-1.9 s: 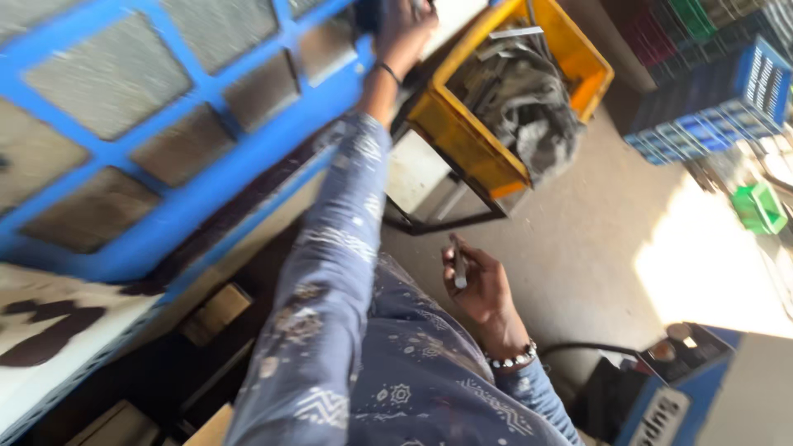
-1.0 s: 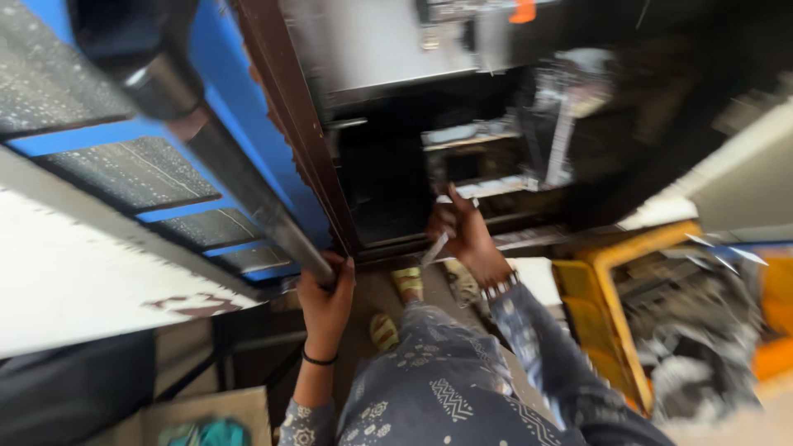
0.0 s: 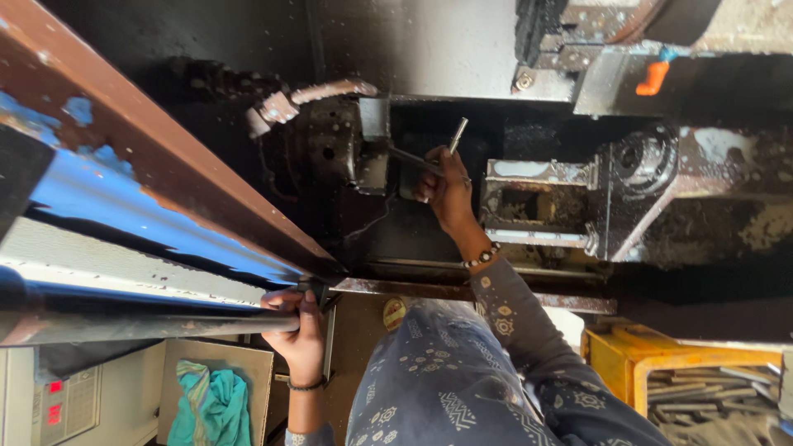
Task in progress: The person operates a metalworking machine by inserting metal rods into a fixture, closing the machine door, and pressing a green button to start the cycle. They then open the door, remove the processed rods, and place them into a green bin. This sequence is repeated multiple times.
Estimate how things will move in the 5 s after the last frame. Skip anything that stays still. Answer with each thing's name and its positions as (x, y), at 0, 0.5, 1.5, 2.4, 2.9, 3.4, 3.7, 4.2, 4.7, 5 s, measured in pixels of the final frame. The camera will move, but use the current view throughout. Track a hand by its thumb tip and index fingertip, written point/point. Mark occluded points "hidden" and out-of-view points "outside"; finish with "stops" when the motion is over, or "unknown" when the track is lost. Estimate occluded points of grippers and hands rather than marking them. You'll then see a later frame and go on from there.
blue sliding machine door with windows: (136, 229) (136, 231) (171, 198) (285, 200) (301, 233) (338, 221) (338, 183) (400, 218) (571, 199) (571, 199)
steel rod: (455, 141) (449, 111) (407, 149) (407, 149) (407, 149) (407, 149) hidden hidden hidden hidden
machined steel rod: (415, 161) (416, 143) (453, 160) outside outside outside outside outside outside outside
left hand: (310, 295)/(296, 300) (308, 296)/(298, 302) (305, 287)/(299, 296) (297, 255)/(281, 246) (318, 267)/(306, 254) (364, 276)/(336, 261) (458, 280)/(431, 260) (621, 327)/(603, 297) outside outside
right hand: (450, 148)/(431, 158) (443, 121)/(428, 131) (449, 178)/(453, 152) outside outside outside outside outside outside outside

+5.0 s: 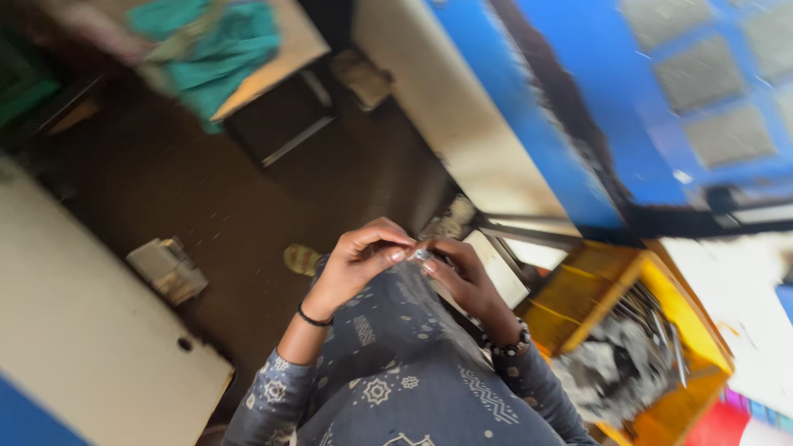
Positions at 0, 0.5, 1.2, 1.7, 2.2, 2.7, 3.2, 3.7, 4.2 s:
machined steel rod: (423, 255) (331, 188) outside outside outside outside outside outside outside
left hand: (402, 255)/(410, 243) (130, 260)/(140, 251) outside outside outside outside outside outside outside
right hand: (423, 264)/(411, 257) (326, 195)/(333, 199) outside outside outside outside outside outside outside

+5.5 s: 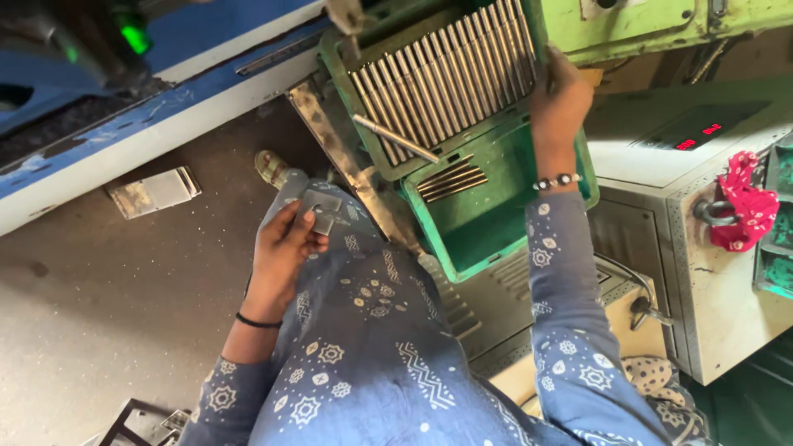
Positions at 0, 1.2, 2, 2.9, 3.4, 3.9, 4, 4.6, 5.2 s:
small square metal gauge: (320, 212) (218, 325) hidden (221, 239) hidden hidden hidden (210, 190) hidden
machined steel rod: (395, 138) (395, 138) (395, 138) (395, 138) (393, 146) (374, 134) (348, 137) (211, 148) (248, 148)
green plastic bin: hidden (281, 175) (354, 132) (324, 168) (272, 291) (394, 318) (433, 292) (478, 71) (470, 53)
left hand: (309, 213)/(315, 200) (208, 305)/(220, 300) (226, 254)/(234, 252) (237, 229)/(238, 228) (371, 153)/(390, 128) (352, 145)/(349, 129) (325, 151)/(321, 139) (203, 177)/(197, 168) (236, 176)/(232, 168)
right hand: (542, 65)/(551, 35) (280, 267)/(277, 262) (346, 156)/(365, 167) (341, 189)/(345, 186) (312, 345)/(309, 338) (353, 431)/(372, 420) (378, 405)/(399, 389) (427, 186)/(436, 179) (418, 174)/(430, 161)

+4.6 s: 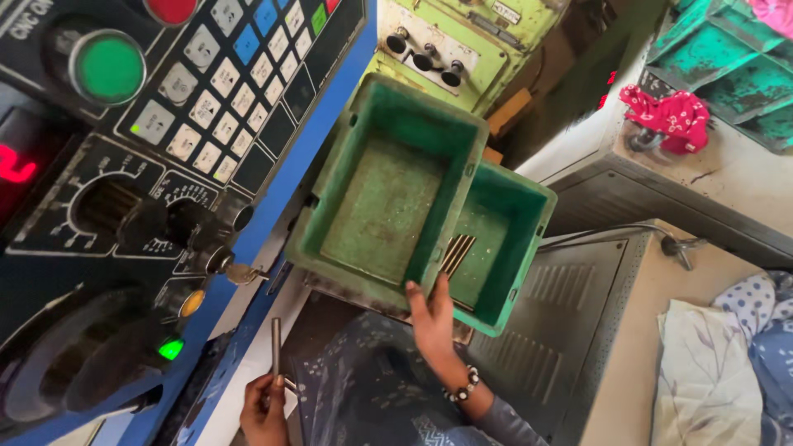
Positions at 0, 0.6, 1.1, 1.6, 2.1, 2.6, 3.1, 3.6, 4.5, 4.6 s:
small square metal gauge: (290, 387) hidden hidden outside (294, 431) (298, 433) (319, 433) (312, 375) (349, 366) (360, 359)
machined steel rod: (276, 356) (298, 337) (332, 346) (352, 402) (340, 425) (333, 430) (350, 424) (378, 208) (354, 256) (354, 256)
left hand: (280, 380)/(275, 376) (293, 366)/(289, 362) (316, 387)/(311, 385) (286, 421)/(306, 416) (272, 426)/(296, 415) (280, 427)/(294, 430) (300, 427)/(317, 428) (297, 371)/(310, 372) (338, 367)/(343, 364) (350, 360)/(355, 359)
right hand: (412, 283)/(417, 273) (406, 278)/(411, 262) (397, 291)/(412, 268) (345, 438)/(344, 420) outside/(317, 442) outside outside/(348, 435) (375, 225)/(370, 216) (375, 217)/(380, 220) (455, 175)/(457, 179)

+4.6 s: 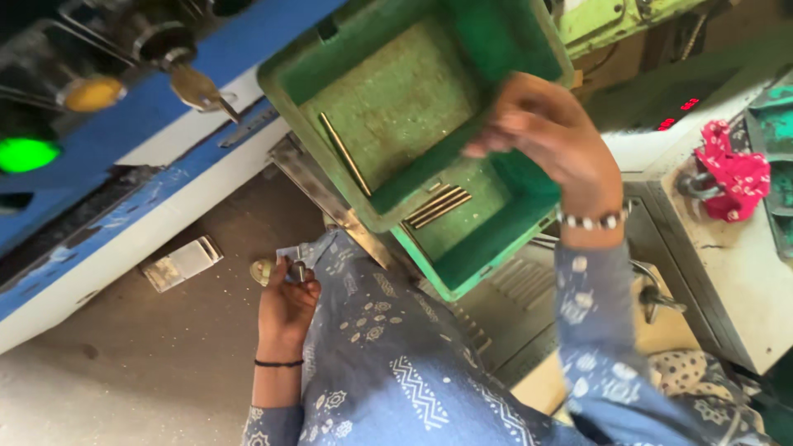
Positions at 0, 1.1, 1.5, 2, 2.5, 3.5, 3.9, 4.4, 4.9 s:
small square metal gauge: (294, 265) (265, 268) (318, 219) hidden hidden hidden hidden hidden hidden
steel rod: hidden hidden (454, 218) (453, 221) (473, 211) (11, 371) outside outside outside
left hand: (282, 262)/(288, 263) (263, 272)/(255, 262) (322, 223)/(312, 210) (367, 228)/(364, 220) (72, 245)/(48, 235) (30, 158)/outside (62, 167)/(26, 131) (73, 165)/(45, 154) (63, 168)/(21, 151)
right hand: (518, 122)/(513, 128) (465, 205)/(454, 193) (472, 218)/(472, 216) (466, 221)/(468, 222) (490, 220)/(497, 219) outside outside outside outside

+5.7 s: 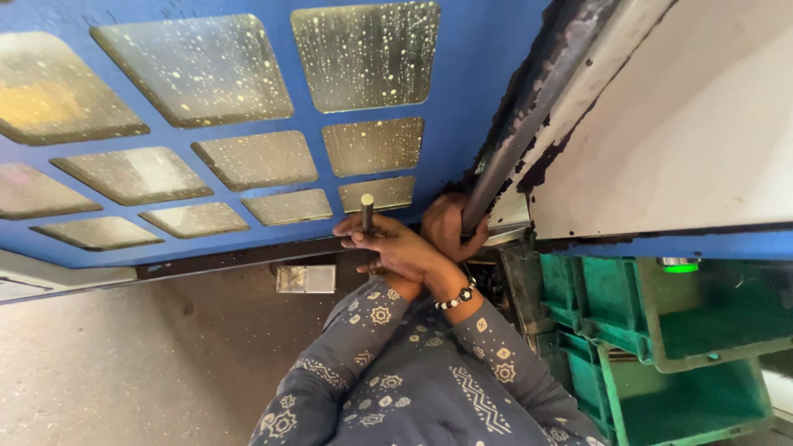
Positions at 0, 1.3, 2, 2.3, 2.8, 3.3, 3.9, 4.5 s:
right hand: (355, 235)/(344, 231) (352, 230)/(345, 227) (353, 233)/(343, 228) (354, 233)/(344, 226) (355, 234)/(346, 225) (355, 240)/(347, 229) (362, 220)/(357, 220) (371, 211)/(358, 219)

